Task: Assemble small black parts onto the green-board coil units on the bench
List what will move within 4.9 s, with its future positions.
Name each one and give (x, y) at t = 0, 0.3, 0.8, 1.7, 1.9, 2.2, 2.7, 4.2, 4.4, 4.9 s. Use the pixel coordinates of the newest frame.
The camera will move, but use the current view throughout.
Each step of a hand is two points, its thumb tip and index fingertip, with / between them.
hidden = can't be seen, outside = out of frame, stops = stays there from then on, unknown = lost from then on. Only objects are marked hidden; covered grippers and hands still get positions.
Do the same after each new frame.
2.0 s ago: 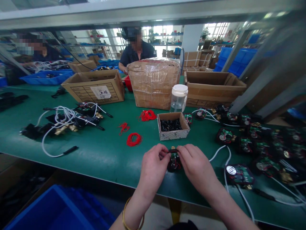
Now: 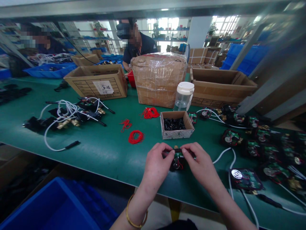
left hand: (171, 151)/(173, 153) (172, 151)/(173, 153) (172, 152)/(173, 153) (170, 158)/(172, 150) (169, 158)/(172, 150) (169, 163)/(171, 150) (174, 169)/(172, 150) (172, 175)/(170, 149) stops
right hand: (182, 150)/(180, 151) (182, 150)/(179, 151) (184, 151)/(181, 151) (187, 160)/(180, 149) (187, 163)/(180, 149) (186, 165)/(180, 149) (183, 168)/(180, 148) (168, 126)/(170, 123) (169, 127)/(171, 124) (177, 119)/(175, 121)

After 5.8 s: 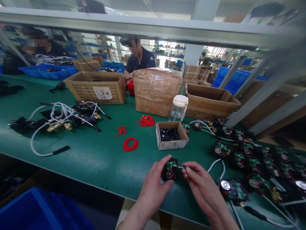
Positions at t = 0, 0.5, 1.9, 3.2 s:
green-board coil unit with white cable: (171, 169) (170, 168) (168, 167) (211, 144)
small black plastic part: (184, 167) (174, 172) (174, 168) hidden
left hand: (167, 182)/(170, 157) (168, 179)/(172, 158) (166, 175)/(172, 157) (202, 149)/(204, 135)
right hand: (187, 168)/(185, 165) (177, 174)/(175, 175) (176, 169)/(177, 173) (203, 175)/(197, 168)

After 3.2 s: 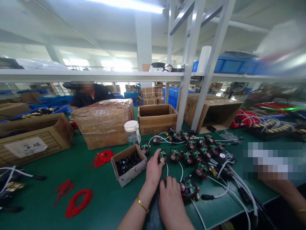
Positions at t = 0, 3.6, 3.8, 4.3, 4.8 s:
green-board coil unit with white cable: hidden outside (89, 193) (130, 190) (129, 192)
left hand: (162, 163)/(160, 149) outside (74, 210)/(66, 220) (123, 201)/(127, 203) (126, 223)/(115, 195)
right hand: (166, 190)/(161, 185) (123, 202)/(132, 169) (134, 198)/(134, 185) (141, 216)/(146, 211) (147, 219)/(142, 221)

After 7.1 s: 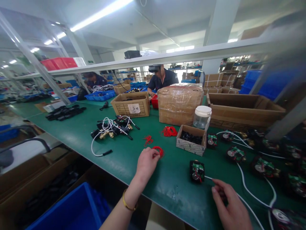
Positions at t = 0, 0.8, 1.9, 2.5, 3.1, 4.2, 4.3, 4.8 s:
thin red rubber ring: hidden hidden (166, 148) (161, 149) (178, 168) (205, 203) (205, 201) (199, 175)
left hand: (158, 155)/(160, 157) (164, 152)/(165, 154) (167, 139)/(163, 141) (160, 142)/(159, 144) (169, 151)/(170, 155) (199, 205)/(205, 206) (199, 202)/(205, 204) (193, 172)/(197, 173)
right hand: (214, 189)/(212, 182) (211, 190)/(207, 185) (167, 161)/(170, 147) (169, 166)/(161, 152) (183, 178)/(177, 166) (208, 207)/(202, 206) (209, 204)/(204, 203) (205, 176)/(202, 179)

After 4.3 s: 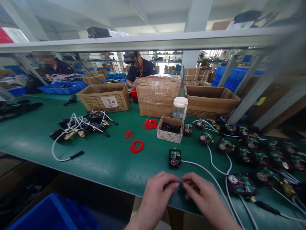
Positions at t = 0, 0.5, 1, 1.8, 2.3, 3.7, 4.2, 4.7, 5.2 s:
thin red rubber ring: (181, 183) (175, 162) (174, 155) (174, 152) (174, 152) (173, 153) hidden hidden hidden
left hand: (176, 185)/(180, 186) (170, 160)/(174, 160) (169, 153)/(172, 153) (168, 152)/(169, 151) (170, 151)/(171, 148) stops
right hand: (183, 185)/(180, 185) (180, 162)/(178, 165) (180, 154)/(177, 156) (179, 151)/(176, 152) (179, 150)/(177, 151) (177, 149)/(177, 151) (179, 150)/(177, 150) (182, 157)/(177, 149) (181, 165)/(177, 149)

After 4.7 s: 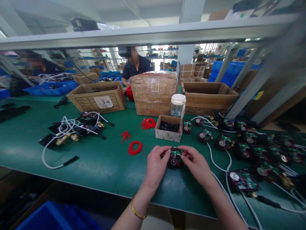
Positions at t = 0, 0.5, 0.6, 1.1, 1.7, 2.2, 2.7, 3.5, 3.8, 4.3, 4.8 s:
left hand: (168, 150)/(171, 147) (169, 150)/(171, 147) (169, 150)/(171, 147) (168, 152)/(171, 148) (167, 160)/(172, 149) (169, 164)/(172, 148) (168, 166)/(172, 148) (168, 153)/(172, 147) (167, 151)/(172, 148) stops
right hand: (182, 157)/(177, 149) (182, 165)/(177, 148) (181, 165)/(177, 148) (181, 165)/(177, 148) (181, 165)/(177, 148) (181, 165)/(177, 148) (181, 165)/(177, 149) (182, 157)/(177, 149) (179, 152)/(177, 149) (176, 149)/(177, 150) (175, 149)/(176, 149)

